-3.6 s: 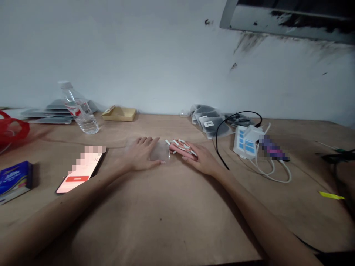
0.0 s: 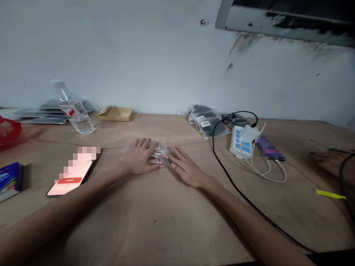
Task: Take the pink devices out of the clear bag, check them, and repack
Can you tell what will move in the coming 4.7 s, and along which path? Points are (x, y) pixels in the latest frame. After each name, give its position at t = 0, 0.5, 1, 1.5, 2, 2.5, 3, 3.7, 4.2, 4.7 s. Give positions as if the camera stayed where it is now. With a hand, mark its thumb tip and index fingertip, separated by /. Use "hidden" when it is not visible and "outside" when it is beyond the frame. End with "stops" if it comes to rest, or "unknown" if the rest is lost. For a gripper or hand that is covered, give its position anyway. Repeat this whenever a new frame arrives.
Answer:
pink-handled beaded jump rope bundle: (152, 157) (151, 159) (152, 162) (152, 156) (152, 158) (155, 162) (166, 160) stops
clear plastic zip bag: (146, 155) (146, 156) (150, 160) (150, 154) (149, 157) (155, 162) (165, 157) stops
left hand: (163, 166)/(159, 147) (164, 170)/(161, 147) (162, 176)/(163, 151) (162, 165)/(160, 146) (161, 170)/(161, 148) (155, 155)/(154, 152) (155, 155)/(154, 142) (154, 158)/(153, 148) stops
right hand: (171, 166)/(165, 154) (174, 161)/(168, 151) (176, 161)/(170, 153) (177, 155)/(171, 150) (167, 170)/(168, 150) (179, 154)/(177, 146) (177, 157)/(174, 148) (178, 162)/(174, 149) stops

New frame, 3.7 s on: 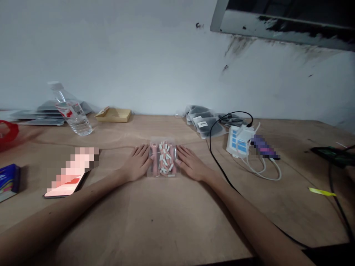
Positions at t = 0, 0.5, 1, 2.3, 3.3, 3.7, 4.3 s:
pink-handled beaded jump rope bundle: (164, 159) (164, 159) (164, 159) (164, 159) (156, 159) stops
clear plastic zip bag: (163, 157) (163, 157) (163, 157) (163, 157) (151, 158) stops
left hand: (152, 158)/(151, 149) (152, 157)/(151, 148) (152, 157)/(150, 148) (153, 158)/(150, 147) (166, 177)/(157, 149) (161, 171)/(162, 148) (161, 172)/(163, 150)
right hand: (176, 162)/(172, 149) (176, 161)/(172, 147) (176, 161)/(173, 148) (176, 160)/(172, 150) (176, 156)/(171, 160) (175, 157)/(173, 145) (172, 160)/(167, 160)

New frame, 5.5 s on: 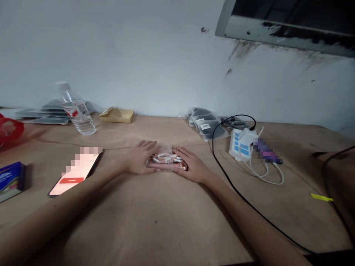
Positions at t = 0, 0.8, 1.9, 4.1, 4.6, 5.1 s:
pink-handled beaded jump rope bundle: (167, 161) (172, 160) (169, 161) (163, 152) (166, 156) (166, 158)
clear plastic zip bag: (151, 157) (147, 154) (135, 134) stops
left hand: (159, 170)/(162, 150) (155, 169)/(158, 145) (167, 161)/(165, 148) unknown
right hand: (174, 169)/(171, 151) (175, 170)/(171, 151) (170, 163)/(168, 150) (164, 134)/(153, 133) (168, 123)/(153, 125) (169, 121)/(151, 129)

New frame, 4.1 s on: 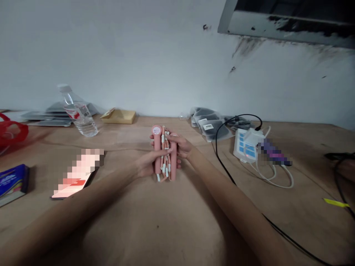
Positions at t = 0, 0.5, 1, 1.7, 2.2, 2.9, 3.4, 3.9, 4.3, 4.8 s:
pink-handled beaded jump rope bundle: (165, 154) (167, 158) (168, 160) (167, 162) (168, 162) (166, 145) (165, 155) (168, 160) stops
right hand: (165, 136)/(154, 134) (169, 124)/(154, 127) (171, 122)/(152, 131) (173, 119)/(151, 132) (172, 119)/(151, 131) (174, 119)/(160, 124) (178, 162)/(173, 148) (178, 163)/(170, 152) (176, 168)/(173, 150) (177, 170)/(174, 150)

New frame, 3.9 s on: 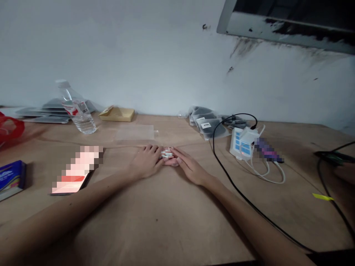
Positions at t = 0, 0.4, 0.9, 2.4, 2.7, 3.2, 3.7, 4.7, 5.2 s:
pink-handled beaded jump rope bundle: (167, 157) (166, 158) (166, 158) (172, 162) (170, 162) (173, 164) (178, 154) (176, 161) (172, 160)
clear plastic zip bag: (135, 132) (135, 132) (135, 132) (135, 140) (133, 142) (132, 150) (137, 156) (139, 158) (147, 162)
left hand: (167, 159)/(164, 151) (166, 165)/(165, 150) (163, 163)/(161, 152) (146, 140)/(145, 138) (145, 145)/(148, 137) (150, 146)/(148, 140) (157, 173)/(159, 147) (161, 174)/(162, 147) (171, 182)/(169, 153)
right hand: (176, 160)/(169, 149) (175, 164)/(171, 147) (175, 166)/(172, 148) (178, 174)/(172, 156) (172, 174)/(171, 153) (177, 174)/(172, 156) (178, 163)/(178, 147) (178, 170)/(173, 153) (175, 160)/(173, 149)

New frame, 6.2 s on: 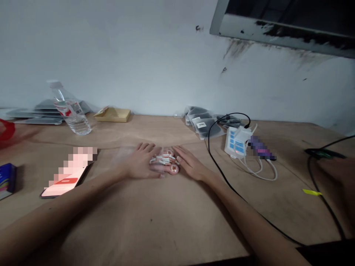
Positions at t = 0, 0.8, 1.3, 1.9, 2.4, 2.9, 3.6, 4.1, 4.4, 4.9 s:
pink-handled beaded jump rope bundle: (162, 163) (147, 162) (141, 154) (141, 160) (145, 157) (147, 157) (147, 156) (156, 162) stops
clear plastic zip bag: (145, 160) (141, 161) (136, 153) (138, 158) (141, 156) (144, 156) (145, 156) (154, 161) (157, 160) (159, 159)
left hand: (163, 178)/(163, 152) (165, 178)/(164, 153) (158, 164)/(154, 146) (161, 174)/(161, 149) (157, 166)/(154, 147) (161, 167)/(156, 148) (158, 162)/(156, 148) (151, 154)/(146, 154) (148, 153)/(150, 148) (147, 157)/(148, 148)
right hand: (176, 159)/(170, 148) (164, 169)/(161, 153) (163, 169)/(162, 154) (159, 177)/(157, 161) (171, 162)/(171, 151) (166, 166)/(161, 153) (164, 167)/(164, 153) (172, 151)/(171, 140) (171, 164)/(169, 144) (170, 163)/(169, 149)

